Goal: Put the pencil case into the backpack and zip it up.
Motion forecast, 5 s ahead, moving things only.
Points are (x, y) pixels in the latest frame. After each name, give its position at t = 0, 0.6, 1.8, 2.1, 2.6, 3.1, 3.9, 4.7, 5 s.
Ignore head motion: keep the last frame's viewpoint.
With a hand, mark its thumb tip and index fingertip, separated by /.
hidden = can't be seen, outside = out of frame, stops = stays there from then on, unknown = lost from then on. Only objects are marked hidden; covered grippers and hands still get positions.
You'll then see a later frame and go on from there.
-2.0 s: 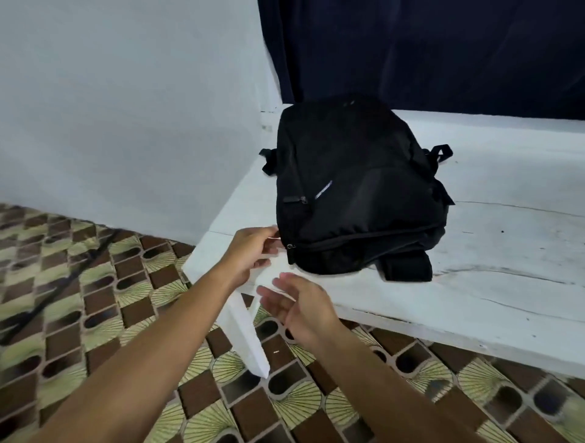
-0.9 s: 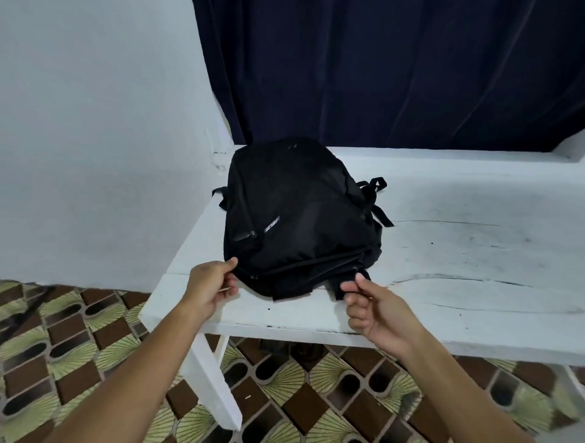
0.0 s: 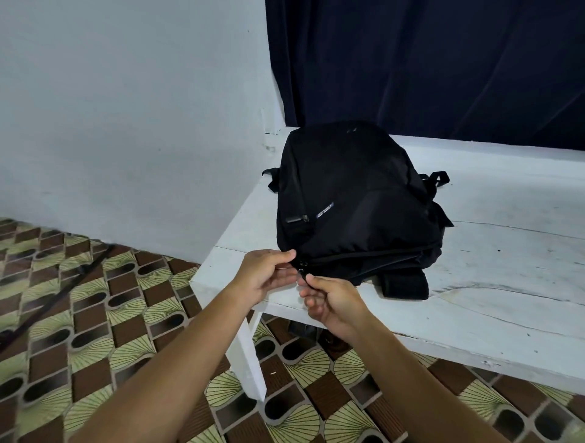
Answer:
left hand: (298, 254)/(292, 260) (294, 259)/(290, 262) (294, 258)/(291, 260) (295, 257)/(292, 260) (299, 260)/(291, 260) (300, 258)/(292, 259) (293, 253)/(285, 243) (314, 267)/(315, 263) (315, 265)/(314, 262)
right hand: (303, 278)/(294, 284) (306, 275)/(301, 278) (301, 277)/(296, 279) (311, 277)/(298, 282) (307, 276)/(296, 282) (313, 275)/(303, 282) (331, 274)/(324, 281) (365, 265)/(365, 281) (393, 270)/(392, 285)

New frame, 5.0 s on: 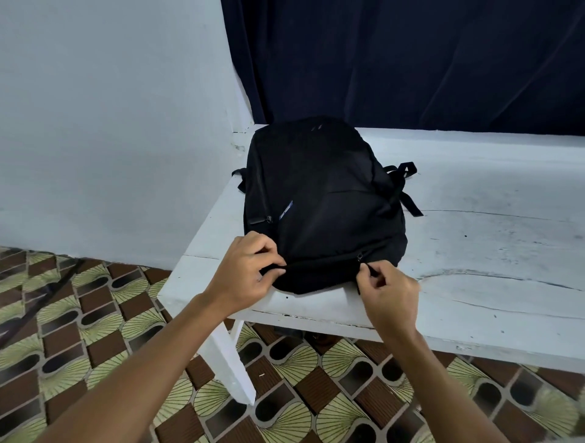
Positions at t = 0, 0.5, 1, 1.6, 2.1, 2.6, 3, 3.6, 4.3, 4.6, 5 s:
black backpack: (321, 205) (332, 201) (339, 202) (344, 206) (336, 209) (325, 215) (336, 213) (410, 128) (409, 116) (408, 130) (399, 126)
left hand: (285, 267)/(284, 264) (341, 266)/(333, 251) (395, 247)/(389, 246) (383, 256)/(378, 257) (384, 259)/(383, 258) (260, 209)/(247, 217) (286, 200)/(279, 197) (319, 51)/(334, 65) (398, 61)/(363, 53) (418, 58)/(403, 87) (403, 107)/(353, 69)
right hand: (363, 266)/(364, 281) (416, 253)/(414, 263) (423, 236)/(422, 244) (393, 188)/(397, 196) (380, 169)/(377, 175) (385, 192)/(372, 213) (393, 217)/(389, 220) (485, 116)/(476, 104) (441, 50)/(435, 50) (458, 50)/(451, 57) (362, 60)/(362, 81)

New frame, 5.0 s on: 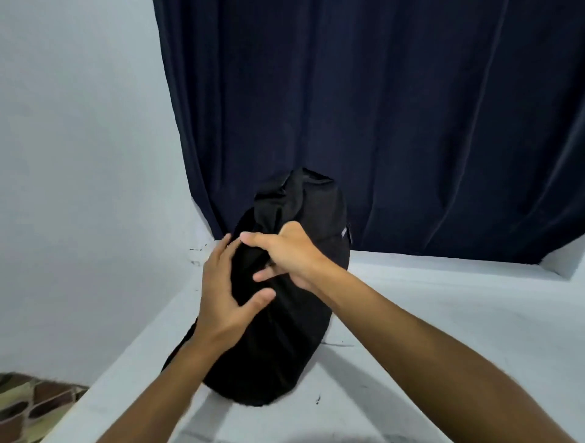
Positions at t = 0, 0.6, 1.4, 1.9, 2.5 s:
black backpack: (279, 290) (243, 269) (381, 216) (382, 241) (382, 245)
left hand: (269, 280)/(241, 237) (196, 249)/(189, 242) (331, 171)/(334, 183) (340, 194)/(339, 201) (341, 218)/(334, 227)
right hand: (240, 236)/(249, 247) (294, 237)/(298, 230) (430, 177)/(440, 202) (425, 204)/(424, 216) (423, 225)/(416, 238)

